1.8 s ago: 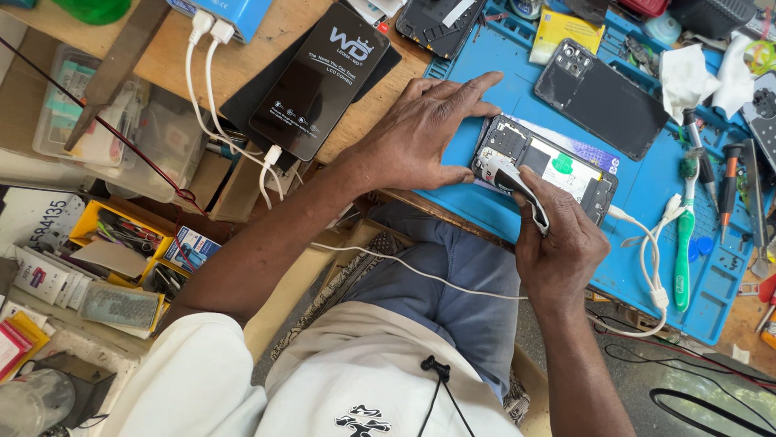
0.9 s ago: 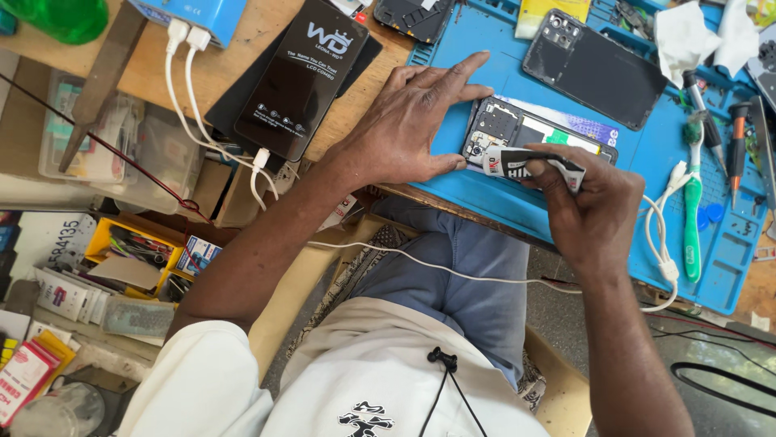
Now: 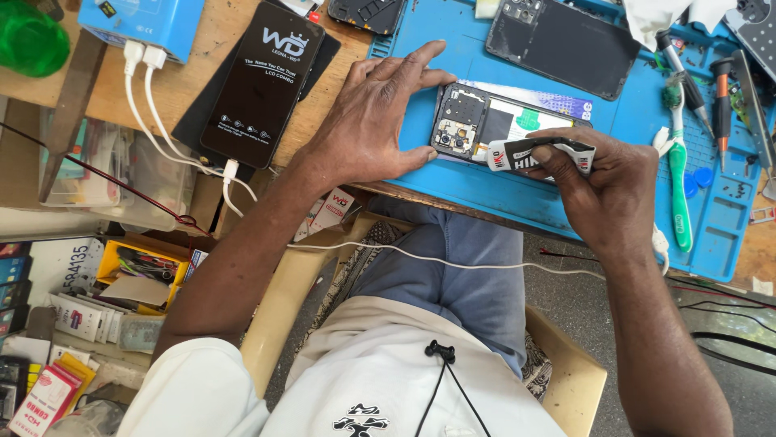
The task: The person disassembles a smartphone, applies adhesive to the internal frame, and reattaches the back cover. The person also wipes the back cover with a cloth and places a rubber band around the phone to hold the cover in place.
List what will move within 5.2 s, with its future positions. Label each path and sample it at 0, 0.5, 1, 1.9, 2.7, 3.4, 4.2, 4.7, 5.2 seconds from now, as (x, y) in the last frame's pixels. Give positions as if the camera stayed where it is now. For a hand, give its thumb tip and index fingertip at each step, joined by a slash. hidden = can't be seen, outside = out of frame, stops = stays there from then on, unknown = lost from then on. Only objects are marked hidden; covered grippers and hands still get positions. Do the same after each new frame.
black and white adhesive tube: (538, 157) (555, 162) (561, 165) (586, 166) (604, 170) (622, 175) (564, 161) (584, 159) (512, 155)
left hand: (427, 152)/(438, 41) (425, 152)/(438, 45) (423, 154)/(437, 48) (423, 154)/(439, 50) (421, 153)/(441, 55) (416, 157)/(440, 61) (421, 154)/(444, 63) (429, 157)/(449, 65) (427, 163)/(439, 59)
right hand: (538, 150)/(532, 139) (557, 154)/(550, 143) (562, 158)/(557, 146) (586, 159)/(582, 150) (605, 163)/(600, 155) (621, 171)/(617, 160) (605, 151)/(604, 152) (575, 156)/(583, 133) (511, 155)/(511, 134)

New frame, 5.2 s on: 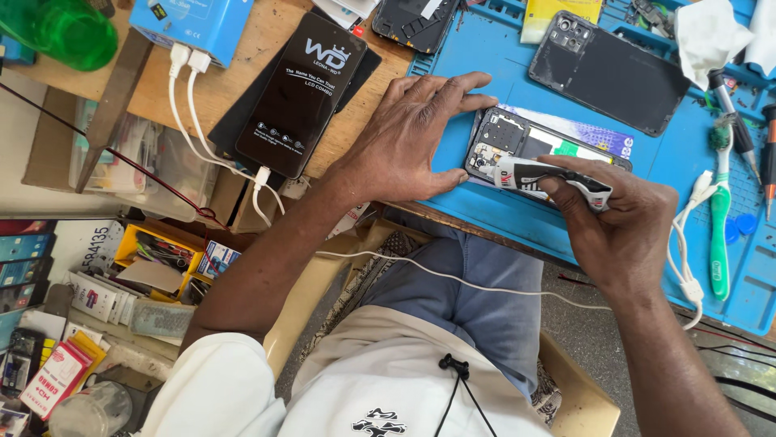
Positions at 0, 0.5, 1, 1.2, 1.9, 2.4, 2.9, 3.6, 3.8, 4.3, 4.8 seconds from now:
black and white adhesive tube: (548, 181) (542, 181) (546, 184) (550, 184) (560, 186) (567, 190) (571, 193) (578, 197) (582, 198) (590, 204) (604, 208)
left hand: (457, 180)/(483, 77) (459, 183)/(485, 86) (461, 183)/(486, 87) (460, 182)/(487, 89) (459, 180)/(488, 96) (457, 178)/(484, 90) stops
right hand: (547, 181)/(550, 160) (541, 181)/(542, 163) (545, 184)/(544, 165) (550, 183)/(549, 166) (559, 185)/(557, 166) (564, 188)/(565, 170) (567, 191)/(571, 173) (575, 194)/(577, 179) (577, 195)/(580, 180) (585, 200)/(589, 185) (596, 202)/(599, 189)

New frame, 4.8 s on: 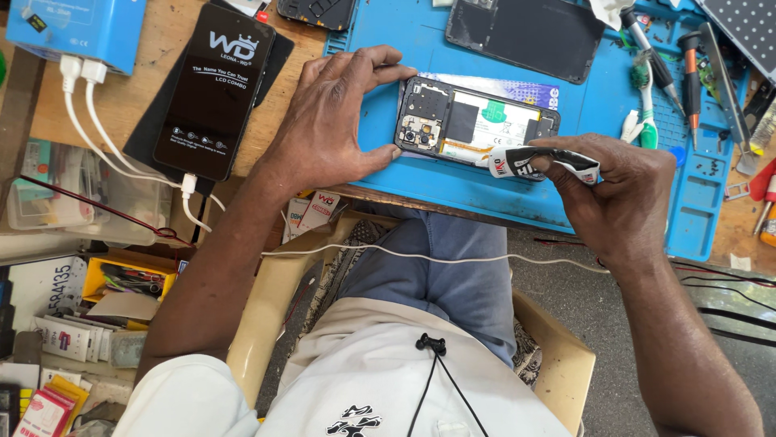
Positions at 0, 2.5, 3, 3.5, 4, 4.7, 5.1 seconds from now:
black and white adhesive tube: (542, 163) (557, 69) (593, 108) (573, 127) (519, 89) (502, 96) (497, 101)
left hand: (393, 154)/(398, 63) outside unknown
right hand: (533, 159)/(535, 144) (526, 62)/(529, 56) (547, 94)/(552, 85) (560, 125)/(571, 108) (505, 93)/(508, 71) (489, 98)/(492, 82) (485, 102)/(491, 83)

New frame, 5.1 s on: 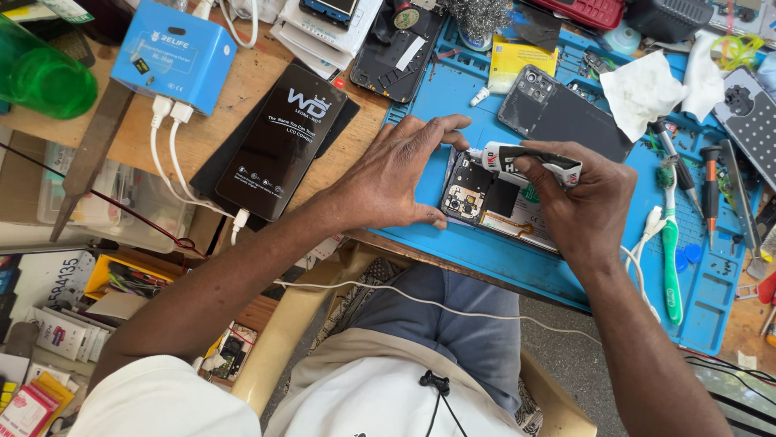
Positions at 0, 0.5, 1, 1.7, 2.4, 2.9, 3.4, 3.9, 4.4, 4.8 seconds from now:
black and white adhesive tube: (530, 163) (526, 171) (525, 175) (524, 182) (525, 188) (539, 187) (553, 191) (560, 193) (568, 197) (578, 202)
right hand: (520, 161)/(526, 147) (517, 174)/(524, 155) (520, 181)/(526, 157) (538, 198)/(534, 165) (553, 213)/(538, 178) (551, 204)/(546, 177) (556, 199)/(556, 179) (562, 200)/(566, 182) (570, 203)/(575, 190) (580, 209)/(584, 193)

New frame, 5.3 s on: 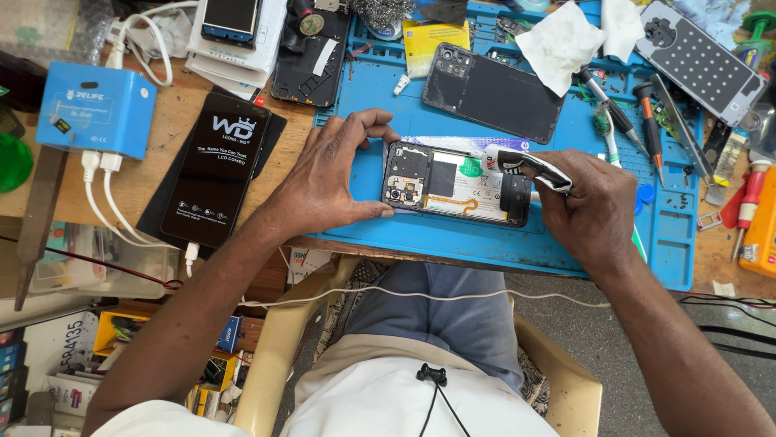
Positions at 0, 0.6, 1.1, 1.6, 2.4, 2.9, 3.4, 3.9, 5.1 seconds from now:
black and white adhesive tube: (527, 166) (538, 167) (549, 169) (559, 171) (570, 172) (578, 176) (582, 187) (574, 202) (572, 226)
left hand: (387, 222)/(386, 118) (389, 222)/(387, 118) (389, 222)/(386, 119) (389, 219)/(386, 119) (390, 218)/(385, 120) (391, 215)/(390, 120) (399, 214)/(396, 111) (407, 215)/(398, 119) (410, 218)/(404, 132)
right hand: (533, 171)/(529, 158) (540, 172)/(539, 159) (550, 173)/(551, 163) (561, 175)/(561, 165) (574, 174)/(573, 169) (583, 179)/(582, 172) (590, 195)/(588, 183) (584, 211)/(581, 195) (580, 238)/(580, 221)

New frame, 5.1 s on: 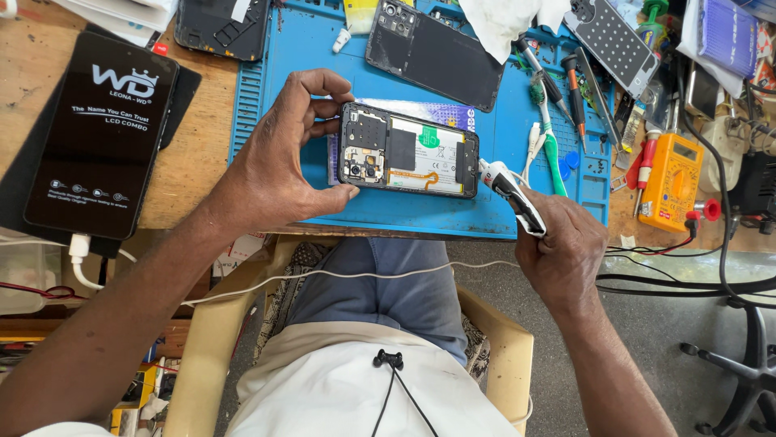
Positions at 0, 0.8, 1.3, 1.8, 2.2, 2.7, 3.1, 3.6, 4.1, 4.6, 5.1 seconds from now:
black and white adhesive tube: (514, 195) (515, 211) (515, 222) (512, 229) (513, 233) (520, 180) (425, 121) (411, 117) (381, 126) (757, 126) (734, 210)
left hand: (355, 195)/(344, 94) (357, 192)/(347, 94) (355, 189)/(344, 100) (354, 188)/(341, 100) (352, 184)/(338, 104) (345, 204)/(328, 67) (341, 197)/(308, 61) (339, 197)/(308, 63) (341, 194)/(317, 59) (332, 58)/outside outside
right hand: (521, 207)/(522, 190) (525, 221)/(522, 204) (521, 233)/(520, 217) (519, 241)/(519, 224) (521, 243)/(521, 229) (518, 189)/(514, 179) (417, 125)/(422, 115) (409, 123)/(415, 113) (415, 137)/(386, 108) (764, 152)/(728, 139) (736, 243)/(721, 220)

